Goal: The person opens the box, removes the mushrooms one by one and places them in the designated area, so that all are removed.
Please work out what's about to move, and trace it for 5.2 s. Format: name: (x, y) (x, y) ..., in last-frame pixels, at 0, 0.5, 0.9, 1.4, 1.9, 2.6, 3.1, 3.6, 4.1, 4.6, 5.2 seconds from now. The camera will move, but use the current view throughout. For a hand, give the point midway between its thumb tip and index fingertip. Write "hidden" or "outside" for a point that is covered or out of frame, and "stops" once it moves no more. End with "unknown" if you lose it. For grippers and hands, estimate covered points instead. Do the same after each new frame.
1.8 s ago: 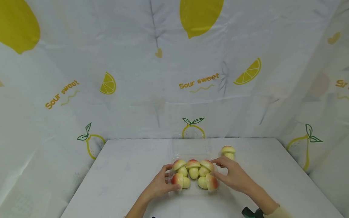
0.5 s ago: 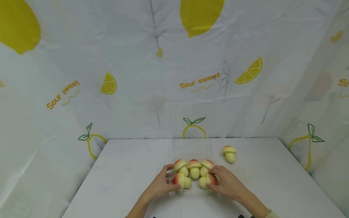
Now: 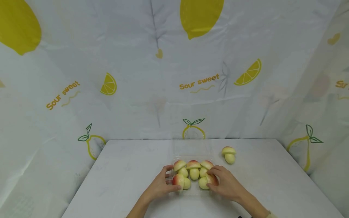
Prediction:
yellow toy mushroom with red cap: (207, 182) (208, 179) (213, 175) (222, 168) (233, 163) (243, 156) stops
right hand: (211, 180) (213, 176) (219, 172) (227, 165) (239, 161) (249, 154) (249, 152) (248, 155) (246, 154) (247, 153) (241, 151)

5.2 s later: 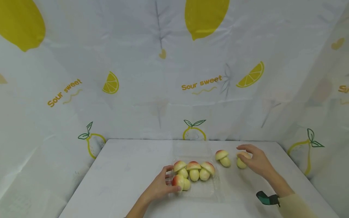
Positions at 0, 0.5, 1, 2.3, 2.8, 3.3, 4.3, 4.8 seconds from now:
yellow toy mushroom with red cap: (207, 170) (207, 170) (207, 170) (206, 170) (206, 170) (208, 168) (226, 165) (240, 164)
right hand: (242, 153) (230, 156) (220, 161) (209, 167) (210, 165) (214, 162) (232, 160) (244, 158)

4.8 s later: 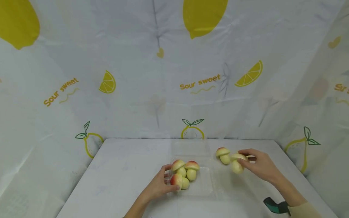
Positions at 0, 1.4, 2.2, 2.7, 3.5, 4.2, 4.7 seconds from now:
yellow toy mushroom with red cap: (238, 163) (256, 158) (256, 162) (254, 161) stops
right hand: (242, 157) (263, 154) (262, 158) (261, 157) (261, 158) (255, 155) (242, 157)

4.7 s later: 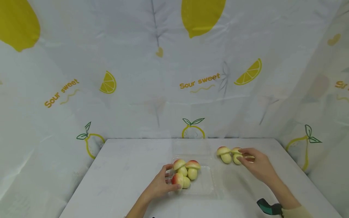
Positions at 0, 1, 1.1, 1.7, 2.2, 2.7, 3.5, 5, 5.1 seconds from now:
yellow toy mushroom with red cap: (193, 169) (193, 169) (193, 169) (193, 169) (193, 169) (193, 169) (193, 169) (207, 170) (208, 171)
right hand: (243, 156) (223, 160) (221, 160) (210, 163) (204, 165) (200, 165) (195, 164) (209, 165) (210, 166)

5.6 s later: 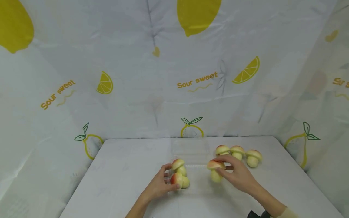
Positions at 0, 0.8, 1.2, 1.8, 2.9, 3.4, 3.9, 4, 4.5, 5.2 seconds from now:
yellow toy mushroom with red cap: (216, 170) (237, 168) (247, 169) (254, 172) (258, 174) stops
right hand: (219, 165) (241, 163) (251, 163) (259, 166) (262, 168) (261, 168) (253, 165) (251, 164) (237, 165) (222, 166)

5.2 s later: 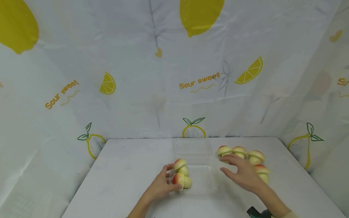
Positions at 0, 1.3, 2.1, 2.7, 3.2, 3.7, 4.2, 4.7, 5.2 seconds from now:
yellow toy mushroom with red cap: (181, 167) (181, 167) (181, 167) (181, 167) (181, 167) (183, 166) (188, 165) (197, 164) (206, 164)
right hand: (224, 166) (203, 161) (192, 160) (185, 161) (183, 165) (184, 164) (189, 161) (199, 160) (209, 160)

